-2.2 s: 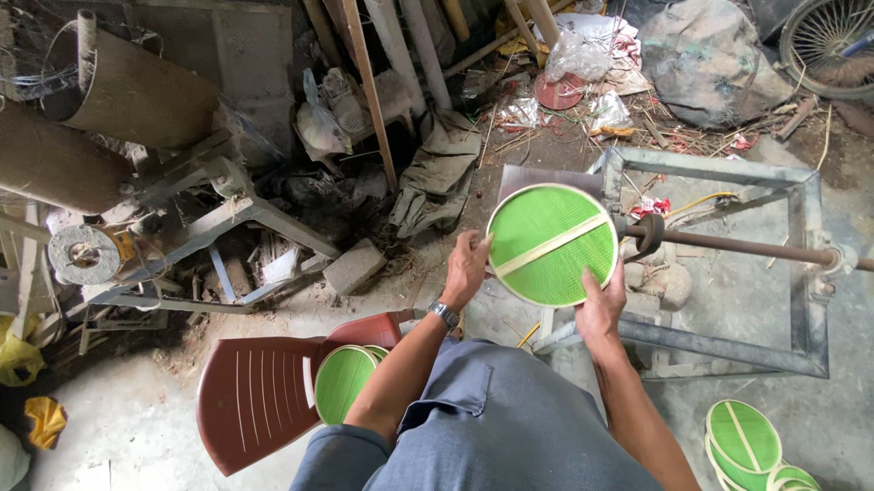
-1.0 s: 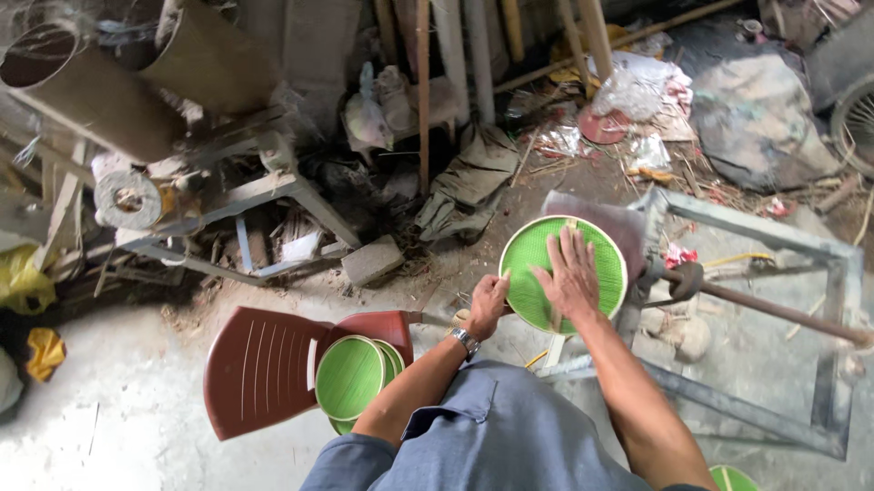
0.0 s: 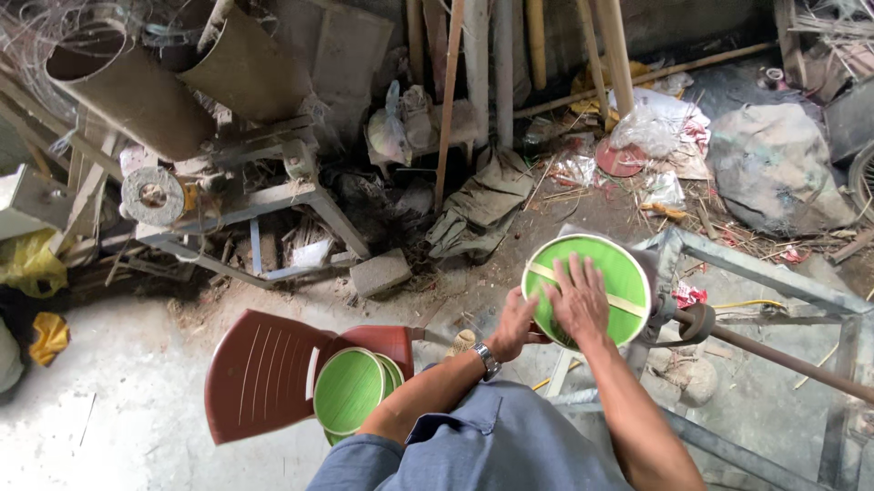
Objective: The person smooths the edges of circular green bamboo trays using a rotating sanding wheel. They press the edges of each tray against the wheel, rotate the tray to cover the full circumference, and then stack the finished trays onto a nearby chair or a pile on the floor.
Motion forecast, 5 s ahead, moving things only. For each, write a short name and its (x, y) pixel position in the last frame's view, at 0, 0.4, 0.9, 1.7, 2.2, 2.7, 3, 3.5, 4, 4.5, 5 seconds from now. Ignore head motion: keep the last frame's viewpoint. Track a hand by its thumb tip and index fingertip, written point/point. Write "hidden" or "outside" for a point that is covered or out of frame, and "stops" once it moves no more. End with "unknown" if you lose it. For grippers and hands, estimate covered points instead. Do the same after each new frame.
round green bamboo tray: (586, 293) (585, 306) (584, 302) (581, 296) (590, 295) (598, 298) (602, 305) (594, 304) (583, 310) (591, 293) (586, 288)
left hand: (536, 304)/(532, 299) (541, 324)/(538, 311) (532, 307)/(533, 304) (528, 303)/(531, 302) (532, 298)/(530, 296) (549, 312)/(554, 315) (559, 328)/(567, 331) (554, 322)/(559, 322) (539, 319)/(544, 317) (532, 300)/(534, 307) (534, 295)/(535, 294)
right hand: (547, 285)/(561, 259) (562, 285)/(587, 261) (558, 282)/(584, 254) (541, 288)/(562, 260) (547, 286)/(570, 258) (562, 288)/(586, 263) (570, 283)/(593, 258) (565, 288)/(585, 262) (563, 288)/(586, 264) (557, 284)/(571, 257) (552, 303)/(566, 269)

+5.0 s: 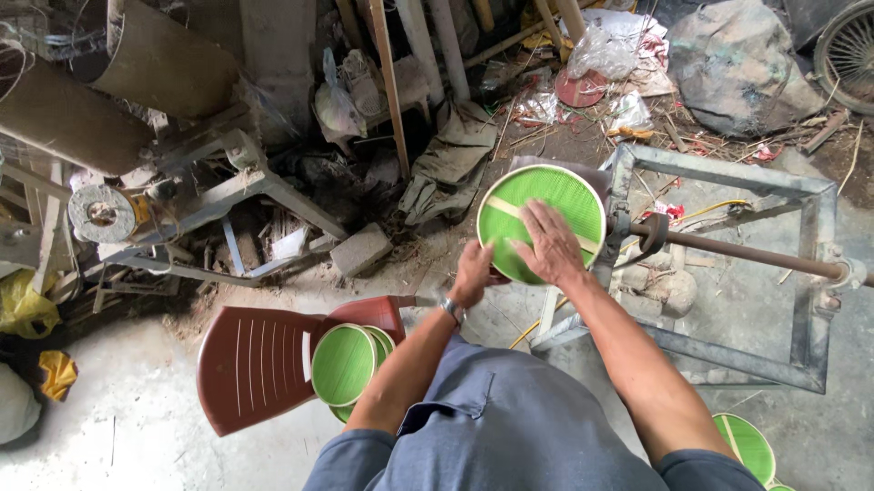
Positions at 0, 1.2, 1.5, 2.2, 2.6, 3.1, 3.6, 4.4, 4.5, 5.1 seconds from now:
round green bamboo tray: (541, 225) (564, 222) (523, 234) (585, 216) (533, 251) (602, 327) outside hidden hidden hidden
left hand: (491, 241)/(496, 241) (540, 260)/(543, 257) (506, 278)/(510, 274) (547, 253)/(551, 261) (502, 289)/(508, 288) (545, 335)/(552, 333) (578, 383)/(574, 376) (468, 402)/(463, 399) (467, 410)/(464, 409) (412, 355)/(418, 364)
right hand: (510, 245)/(519, 210) (532, 234)/(550, 201) (496, 256)/(507, 217) (546, 228)/(570, 198) (504, 268)/(527, 237) (640, 385)/(639, 368) outside (617, 460)/(619, 462) (629, 462)/(625, 468) (588, 392)/(594, 389)

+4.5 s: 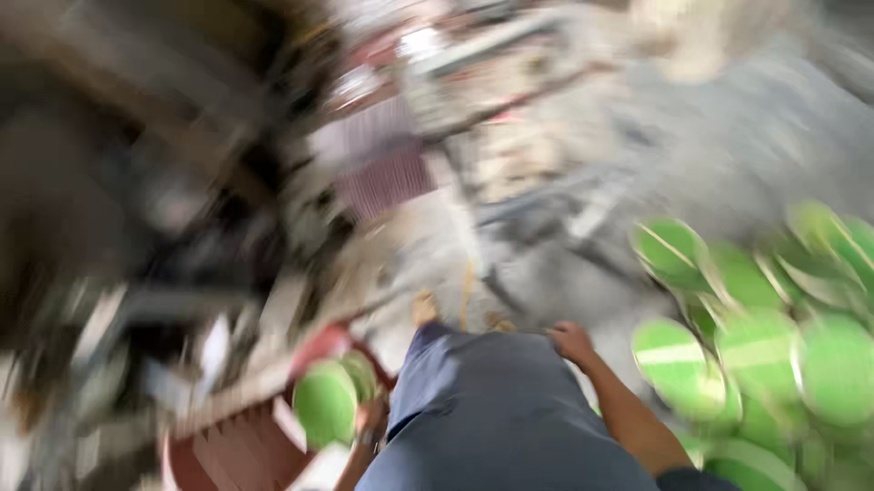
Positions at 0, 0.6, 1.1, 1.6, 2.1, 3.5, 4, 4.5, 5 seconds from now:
round green bamboo tray: (325, 404) (325, 404) (329, 379) (329, 385) (304, 311) (416, 132) (398, 135) (396, 115) (407, 127)
left hand: (390, 380)/(390, 381) (331, 368)/(342, 371) (300, 406)/(317, 400) (304, 417)/(314, 406) (283, 371)/(290, 361) (400, 228)/(392, 221) (385, 226)/(384, 220) (369, 179)/(368, 177) (399, 228)/(381, 209)
right hand: (543, 327)/(547, 333) (468, 296)/(476, 290) (470, 307)/(478, 297) (451, 296)/(460, 284) (422, 286)/(425, 272) (378, 177)/(396, 164) (361, 186)/(377, 165) (374, 200)/(381, 170) (364, 195)/(374, 196)

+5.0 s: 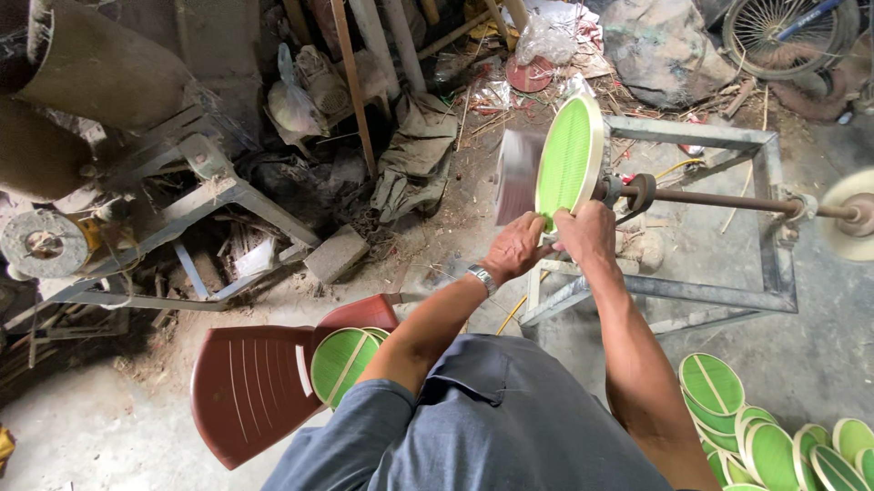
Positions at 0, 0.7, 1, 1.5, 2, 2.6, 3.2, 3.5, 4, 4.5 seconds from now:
round green bamboo tray: (569, 164) (577, 159) (582, 166) (563, 169) (601, 144) (595, 170) (594, 148) (618, 152) (583, 178) (572, 162)
left hand: (555, 249)/(545, 225) (579, 219)/(573, 212) (549, 228)/(545, 203) (562, 244)/(558, 230) (586, 198)/(571, 200) (579, 250)/(573, 236) (596, 201)/(587, 201) (565, 231)/(571, 219) (560, 252)/(557, 224) (572, 225)/(564, 215)
right hand: (563, 209)/(562, 213) (550, 230)/(563, 218) (568, 213)/(569, 226) (565, 238)/(579, 222) (586, 205)/(588, 212) (591, 212)/(599, 221) (571, 216)/(585, 201) (595, 207)/(596, 218) (580, 220)/(583, 226) (555, 245)/(578, 212)

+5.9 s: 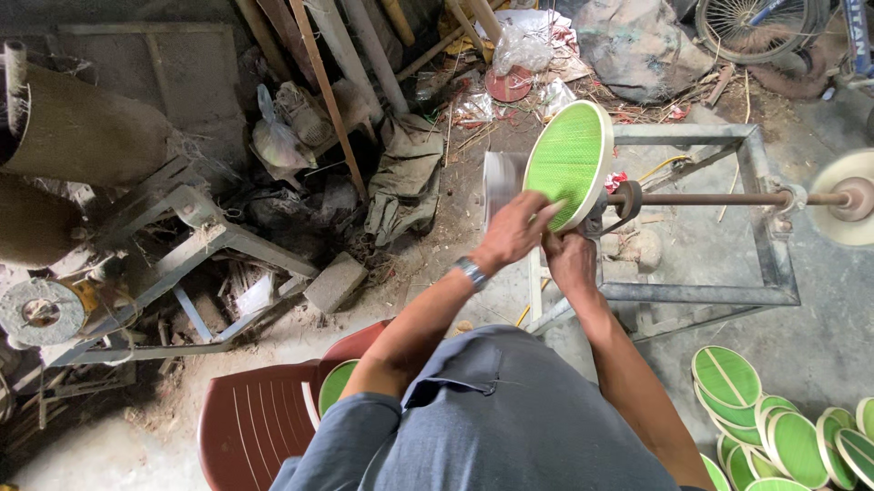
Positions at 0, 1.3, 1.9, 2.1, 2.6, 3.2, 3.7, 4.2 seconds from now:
round green bamboo tray: (568, 168) (580, 165) (538, 184) (541, 178) (584, 176) (545, 179) (581, 148) (558, 192)
left hand: (552, 217)/(547, 216) (543, 243)/(540, 218) (537, 259)/(539, 243) (544, 246)/(538, 236) (549, 249)/(545, 221) (551, 247)/(541, 239) (537, 222)/(528, 208) (554, 265)/(547, 248)
right hand: (545, 232)/(554, 228) (574, 218)/(580, 226) (540, 251)/(552, 229) (539, 267)/(551, 236) (575, 225)/(580, 234) (548, 274)/(572, 239) (573, 204)/(576, 210) (556, 238)/(565, 243)

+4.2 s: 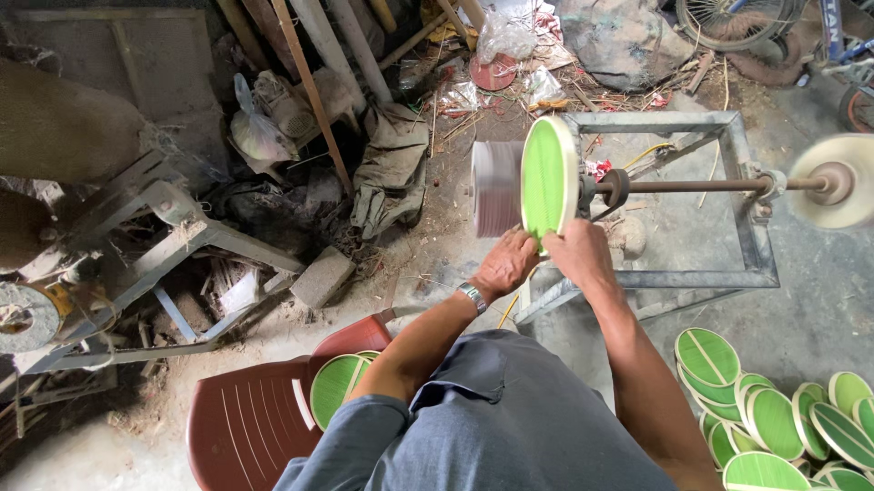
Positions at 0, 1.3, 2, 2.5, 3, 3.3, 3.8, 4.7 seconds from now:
round green bamboo tray: (549, 184) (543, 174) (560, 173) (545, 154) (572, 168) (549, 168) (558, 164) (548, 219)
left hand: (545, 257)/(538, 240) (549, 248)/(542, 232) (545, 267)/(544, 227) (556, 206)/(540, 210) (554, 253)/(543, 222) (549, 242)/(544, 236) (550, 195)/(539, 199) (524, 260)/(534, 259)
right hand: (547, 230)/(556, 235) (548, 239)/(557, 218) (557, 221)/(566, 229) (548, 242)/(575, 203) (571, 210)/(574, 220) (563, 224)/(573, 210) (556, 220)/(562, 221) (564, 243)/(574, 252)

